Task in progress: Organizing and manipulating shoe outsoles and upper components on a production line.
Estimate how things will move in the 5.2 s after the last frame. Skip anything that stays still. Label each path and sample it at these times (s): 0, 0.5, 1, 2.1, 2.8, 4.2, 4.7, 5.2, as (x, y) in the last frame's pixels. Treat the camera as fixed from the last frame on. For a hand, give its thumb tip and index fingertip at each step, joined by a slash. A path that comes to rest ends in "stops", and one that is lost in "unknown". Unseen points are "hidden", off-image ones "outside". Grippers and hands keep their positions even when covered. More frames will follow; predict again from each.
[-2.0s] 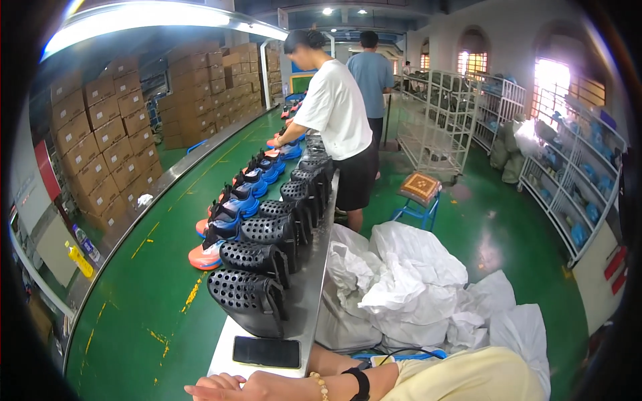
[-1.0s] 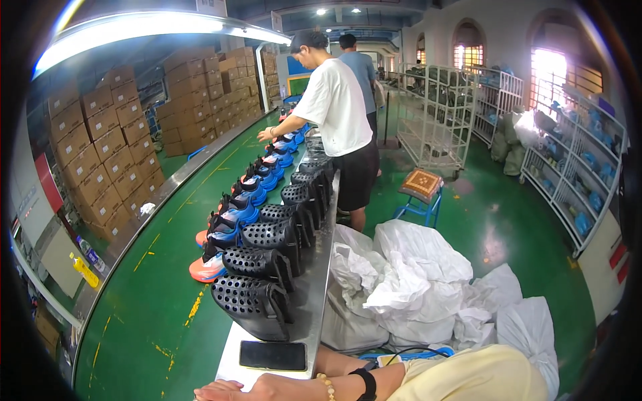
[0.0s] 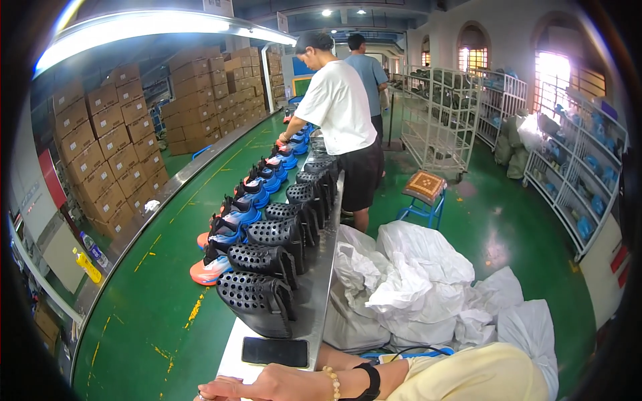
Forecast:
left hand: (232, 392)/(232, 383) (231, 393)/(231, 383) (245, 398)/(244, 388) (262, 380)/(268, 360) (256, 371)/(242, 366) (259, 359)/(243, 351) (262, 350)/(255, 345) (256, 344)/(249, 337)
right hand: outside/(211, 379) outside/(210, 384) (276, 392)/(219, 377) outside/(242, 370) (293, 378)/(234, 351) (280, 400)/(241, 326) (284, 355)/(241, 306) (288, 351)/(240, 314)

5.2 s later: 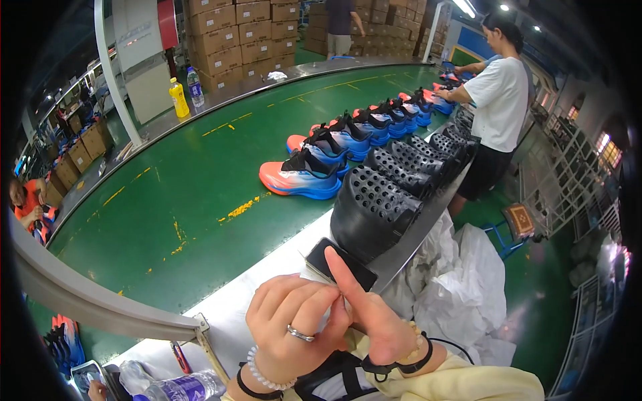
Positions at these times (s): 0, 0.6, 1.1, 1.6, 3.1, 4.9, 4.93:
left hand: (327, 301)/(332, 295) (346, 291)/(348, 283) (344, 285)/(337, 273) (358, 280)/(352, 269) (381, 262)/(387, 248) (407, 238)/(416, 226) (407, 237)/(415, 229)
right hand: (390, 358)/(329, 252) (404, 322)/(341, 239) (450, 260)/(335, 273) (479, 269)/(344, 263) (401, 345)/(378, 216) (414, 295)/(385, 211) (416, 299)/(384, 214)

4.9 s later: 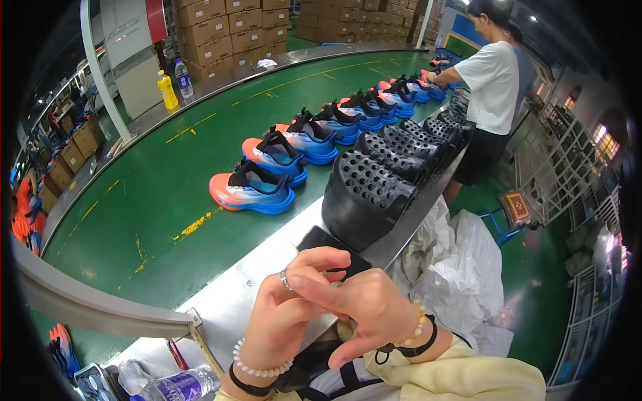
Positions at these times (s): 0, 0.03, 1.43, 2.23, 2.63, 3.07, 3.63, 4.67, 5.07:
black perforated shoe insert: (372, 181) (372, 181) (372, 181) (372, 181) (372, 181) (372, 181) (375, 173) (253, 195) (246, 196)
left hand: (321, 310)/(336, 295) (321, 310)/(334, 297) (350, 287)/(367, 286) (368, 265)/(389, 237) (363, 256)/(386, 238) (323, 210)/(314, 195) (275, 209)/(264, 206) (280, 209)/(266, 203) (271, 213)/(266, 210)
right hand: (327, 372)/(293, 273) (330, 376)/(294, 274) (352, 362)/(321, 258) (423, 328)/(337, 235) (370, 325)/(344, 225) (404, 203)/(414, 181) (410, 180)/(435, 170) (251, 195)/(260, 189) (248, 187)/(254, 188)

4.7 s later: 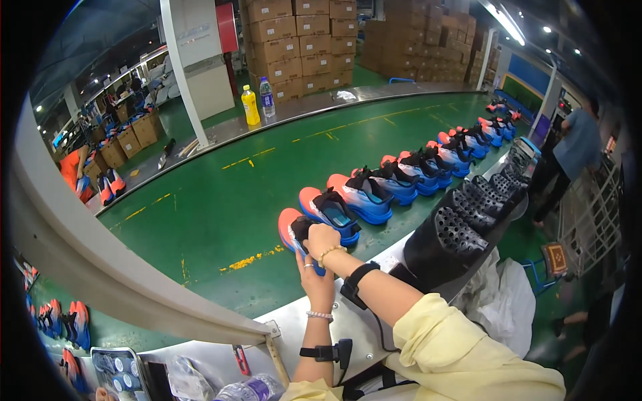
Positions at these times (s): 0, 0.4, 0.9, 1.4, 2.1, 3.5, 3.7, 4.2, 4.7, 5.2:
coral and blue sneaker: (299, 238) (301, 235) (308, 232) (307, 241) (300, 243) (287, 253) stops
coral and blue sneaker: (330, 214) (330, 214) (330, 214) (330, 214) (330, 214) (331, 234) (327, 235) (318, 233) (315, 235) (313, 237)
black perforated shoe insert: (470, 210) (470, 210) (470, 210) (470, 210) (470, 210) (359, 231) (335, 228) (324, 229) (321, 231) hidden
left hand: (330, 262)/(317, 255) (321, 265)/(316, 260) (305, 229)/(291, 216) (300, 225)/(295, 224) (302, 241)/(293, 220) (355, 261)/(347, 250) (356, 261)/(347, 250) (351, 262)/(341, 254) (348, 264)/(339, 256) (348, 267)/(338, 259)
right hand: (304, 243)/(314, 237) (303, 234)/(307, 235) (309, 239)/(313, 239) (304, 232)/(307, 234) (501, 211)/(505, 197) (374, 235)/(384, 222) (338, 229)/(351, 219) (333, 238)/(335, 237) (327, 245)/(333, 239) (316, 236)/(313, 234)

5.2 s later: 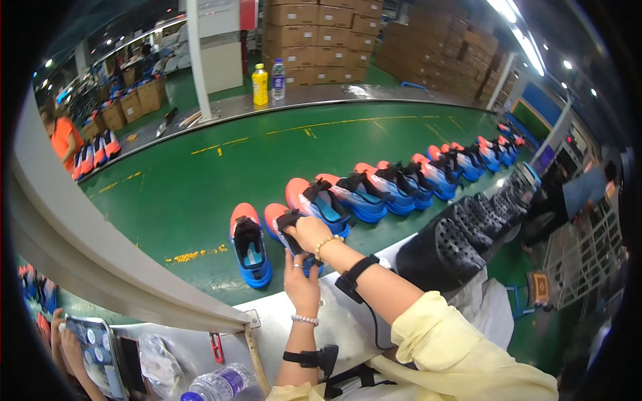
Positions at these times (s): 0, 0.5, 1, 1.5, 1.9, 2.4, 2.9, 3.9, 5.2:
coral and blue sneaker: (318, 205) (318, 205) (329, 226) (326, 226) (320, 220) (317, 227) (315, 229) (305, 236) (305, 236)
coral and blue sneaker: (353, 197) (353, 197) (353, 197) (353, 197) (353, 197) (353, 197) (353, 197) (358, 213) (339, 212)
black perforated shoe insert: (458, 247) (458, 247) (471, 226) (339, 222) (320, 212) hidden hidden hidden hidden
black perforated shoe insert: (471, 227) (471, 227) (471, 227) (471, 227) (471, 227) (471, 227) (468, 224) (492, 204) (344, 208)
left hand: (317, 269)/(309, 259) (337, 241)/(325, 220) (346, 251)/(332, 233) (347, 251)/(322, 231) (347, 253)/(333, 236) (308, 253)/(310, 240) (319, 234)/(306, 207) (368, 238)/(363, 227) (368, 247)/(357, 236)
right hand: (291, 231)/(288, 229) (485, 241)/(496, 239) (472, 249)/(496, 246) (341, 222)/(356, 212) (326, 219)/(328, 221) (417, 272)/(412, 242) (486, 236)/(489, 226) (516, 223)/(516, 209) (348, 222)/(354, 217)

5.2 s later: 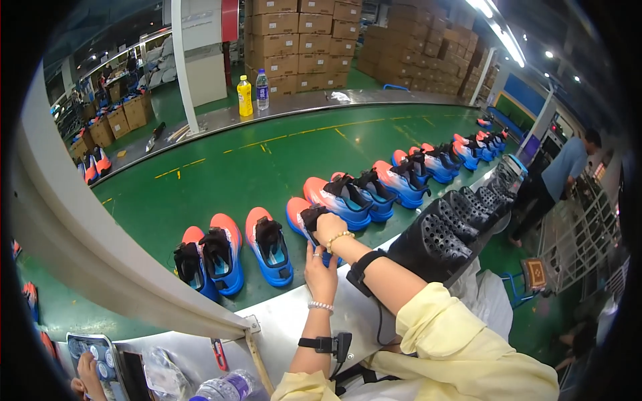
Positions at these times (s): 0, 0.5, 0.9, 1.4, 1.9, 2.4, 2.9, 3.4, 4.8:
coral and blue sneaker: (305, 223) (301, 224) (299, 223) (289, 228) stops
coral and blue sneaker: (338, 203) (338, 203) (338, 203) (338, 203) (334, 222) (332, 223) (324, 218) (327, 213) (334, 209)
black perforated shoe insert: (443, 239) (443, 239) (443, 239) (443, 239) (437, 230) (379, 227) (326, 212) hidden hidden
left hand: (336, 257)/(324, 247) (333, 256)/(323, 248) (331, 256)/(319, 247) (350, 236)/(341, 217) (344, 238)/(334, 232) (350, 245)/(324, 226) (349, 248)/(337, 235) (343, 248)/(338, 240) (368, 222)/(357, 207)
right hand: (316, 232)/(323, 227) (308, 227)/(320, 226) (300, 219)/(308, 221) (457, 242)/(474, 240) (441, 247)/(461, 242) (384, 230)/(401, 215) (329, 224)/(337, 220) (328, 223)/(335, 223) (468, 225)/(475, 220)

